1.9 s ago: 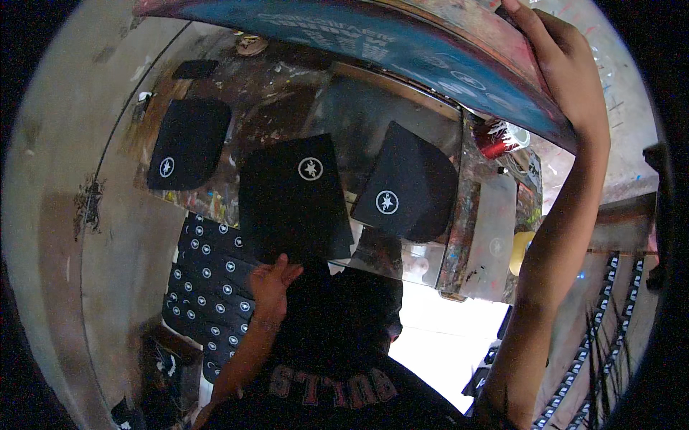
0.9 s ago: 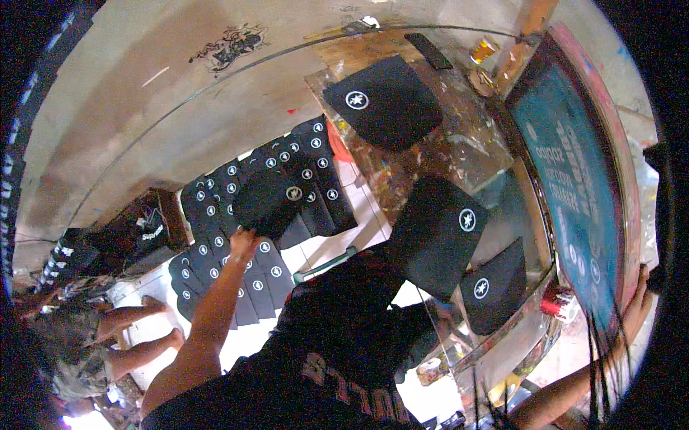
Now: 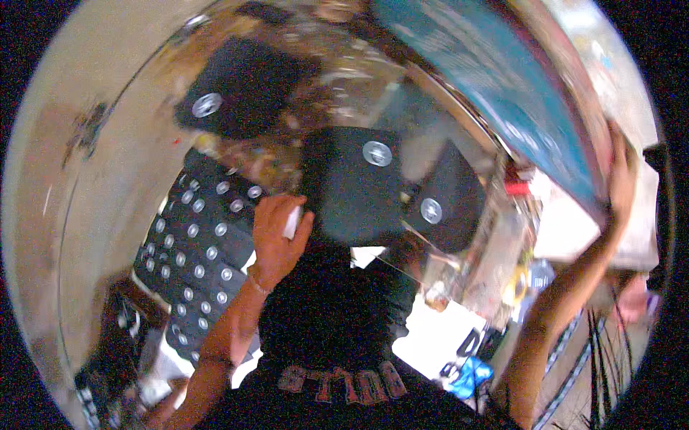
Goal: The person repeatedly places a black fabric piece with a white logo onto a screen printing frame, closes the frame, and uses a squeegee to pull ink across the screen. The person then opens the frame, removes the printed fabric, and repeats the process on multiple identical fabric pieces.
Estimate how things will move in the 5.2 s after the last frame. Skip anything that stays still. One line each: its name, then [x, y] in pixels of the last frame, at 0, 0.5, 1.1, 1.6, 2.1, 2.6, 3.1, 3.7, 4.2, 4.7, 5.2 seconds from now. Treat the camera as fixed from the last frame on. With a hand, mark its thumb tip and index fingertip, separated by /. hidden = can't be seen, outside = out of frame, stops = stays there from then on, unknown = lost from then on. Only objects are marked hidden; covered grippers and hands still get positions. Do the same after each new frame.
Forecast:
red-framed blue printing screen: [506, 91] [527, 102] [569, 138] [569, 152] [562, 140] [571, 145] [566, 143] [552, 129] stops
clear plastic alignment sheet with logo: [497, 253] [497, 253] [497, 253] [497, 253] [497, 253] [484, 243] [422, 212] [418, 210] stops
black fabric piece with white logo: [353, 185] [341, 180] [411, 172] [440, 203] [448, 203] [450, 200] [441, 202] stops
left hand: [303, 214]/[296, 203] [289, 216]/[286, 215] [465, 148]/[467, 154] [419, 209]/[443, 178] [432, 219]/[453, 184] [437, 267]/[430, 261] [387, 215]/[405, 183] [386, 214]/[399, 181] [387, 217]/[400, 182] unknown
right hand: [613, 140]/[612, 120] [609, 117]/[595, 136] [608, 123]/[596, 155] [614, 126]/[596, 126] [607, 111]/[593, 118] [614, 126]/[600, 152] [614, 132]/[598, 139] [604, 119]/[591, 103] [602, 122]/[590, 98] [601, 124]/[590, 103] [603, 130]/[593, 108]

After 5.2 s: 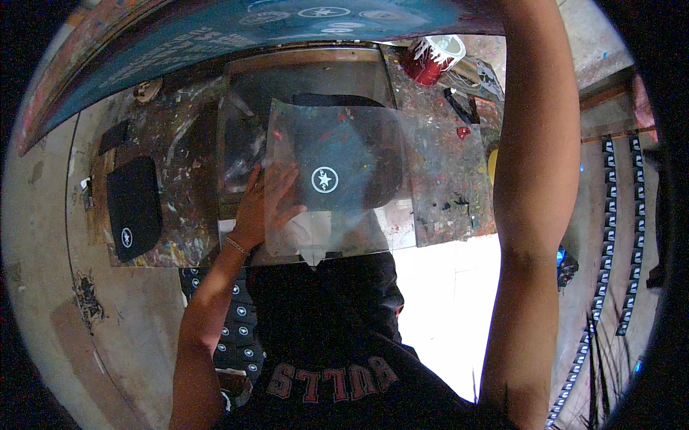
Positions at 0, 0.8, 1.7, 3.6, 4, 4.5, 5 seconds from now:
red-framed blue printing screen: [253, 24] [265, 131] [275, 152] stops
small wooden squeegee: hidden [316, 130] [323, 207] [327, 202] [322, 147] [322, 171] [328, 220]
clear plastic alignment sheet with logo: [334, 180] hidden [449, 164] stops
black fabric piece with white logo: [344, 153] [333, 216] stops
left hand: [303, 207]/[293, 169] [224, 221]/[191, 169] [282, 260]/[269, 230] [281, 268]/[262, 233] [287, 266]/[270, 232] [289, 266]/[275, 233] [286, 256]/[275, 231]
right hand: outside [291, 156]/[354, 123] [337, 214]/[332, 194] [348, 203]/[341, 190] [345, 150]/[337, 138] [342, 178]/[338, 165] [329, 232]/[342, 213]

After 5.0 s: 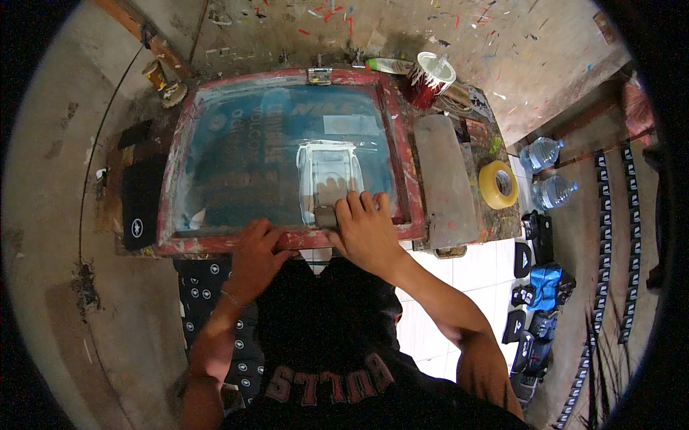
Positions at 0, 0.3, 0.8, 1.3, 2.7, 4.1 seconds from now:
red-framed blue printing screen: [289, 159] [282, 125] [277, 50] [234, 54] [331, 6] [312, 33]
small wooden squeegee: [333, 217] [335, 116] hidden hidden hidden hidden
clear plastic alignment sheet with logo: [446, 181] [446, 181] [446, 181] [446, 181] [446, 181] [378, 190]
black fabric piece with white logo: hidden [340, 191] [347, 161] [271, 195] [193, 294] hidden
black fabric piece with white logo: [142, 202] [142, 202] [142, 202] [142, 202] [142, 202] [348, 166]
left hand: [291, 252]/[283, 228] [247, 176]/[227, 141] [364, 234]/[358, 207] [300, 255]/[287, 226] [224, 289]/[225, 294] [303, 201]/[304, 170]
right hand: [333, 228]/[346, 210] [313, 132]/[363, 109] outside/[383, 24] outside outside outside

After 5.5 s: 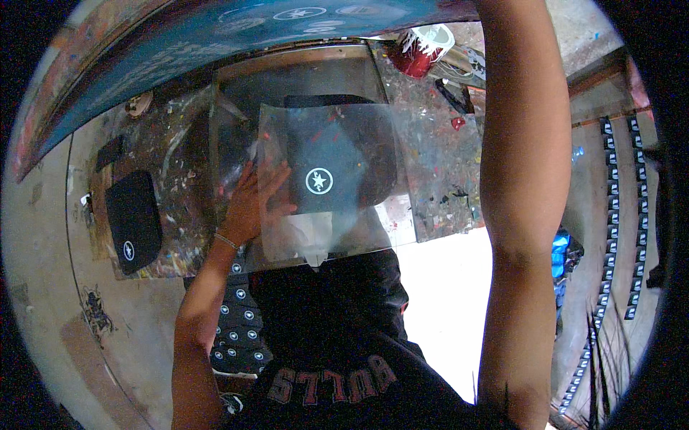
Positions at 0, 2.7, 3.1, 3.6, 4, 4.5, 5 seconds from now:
red-framed blue printing screen: hidden hidden [238, 108] [263, 157] [266, 157] [265, 156] [271, 158]
small wooden squeegee: hidden hidden [316, 37] [311, 184] [320, 200] [312, 123] [320, 201]
clear plastic alignment sheet with logo: [328, 181] [367, 180] [444, 161] stops
left hand: [287, 209]/[284, 169] [337, 192]/[338, 162] [188, 171]/[94, 119] [271, 260]/[255, 244] [272, 264]/[257, 246] [276, 267]/[260, 246] [281, 267]/[259, 234]

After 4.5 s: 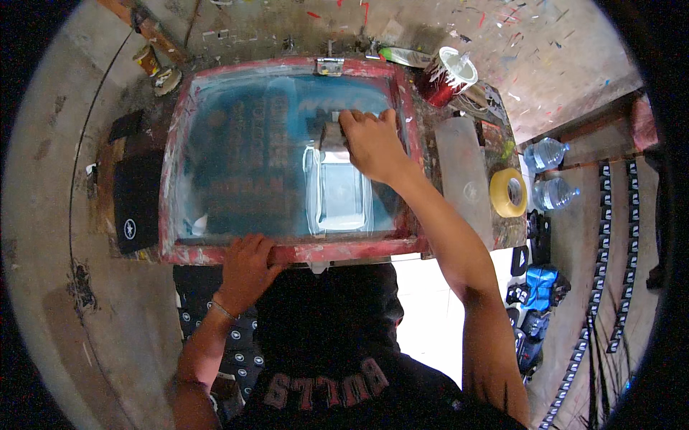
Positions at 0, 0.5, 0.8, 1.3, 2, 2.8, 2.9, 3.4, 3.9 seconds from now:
red-framed blue printing screen: [289, 158] [296, 161] [294, 162] [297, 118] [278, 32] [291, 27] [298, 21] outside [313, 0]
small wooden squeegee: [339, 134] [338, 209] [338, 228] [369, 69] [396, 3] outside outside hidden hidden
black fabric piece with white logo: [366, 175] [366, 175] [366, 175] [366, 175] [317, 187] [242, 225] [237, 237] [213, 309] [192, 288]
left hand: [283, 267]/[271, 245] [289, 268]/[274, 232] [288, 262]/[275, 237] [263, 176]/[236, 151] [306, 244]/[291, 210] [229, 279]/[231, 281] [225, 292]/[225, 295] [235, 323]/[230, 327] [216, 313]/[217, 318]
right hand: [358, 144]/[349, 130] [353, 213]/[347, 200] [343, 234]/[346, 221] [329, 96]/[393, 68] outside/[417, 9] outside outside outside outside

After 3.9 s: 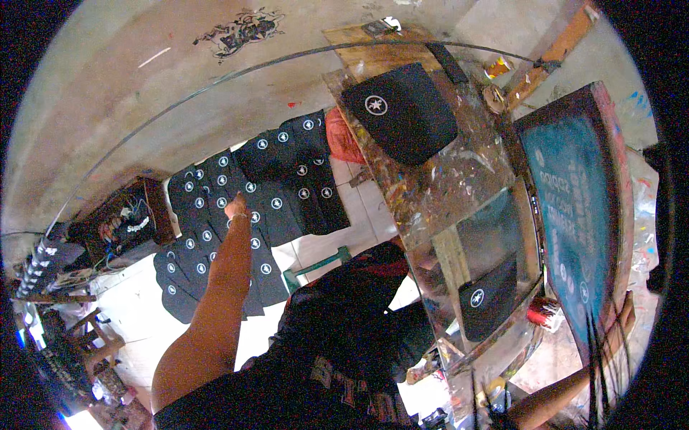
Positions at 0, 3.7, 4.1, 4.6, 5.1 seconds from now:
red-framed blue printing screen: [576, 210] hidden [597, 301] [600, 303] [602, 304]
clear plastic alignment sheet with logo: [504, 357] [459, 292] [456, 292] [448, 286] [440, 279]
black fabric piece with white logo: [399, 113] [490, 300] [480, 293] [470, 287] [465, 279]
left hand: [248, 196]/[240, 197] [444, 278]/[476, 262] [470, 259]/[487, 249] [490, 257]/[499, 233] [490, 249]/[487, 230]

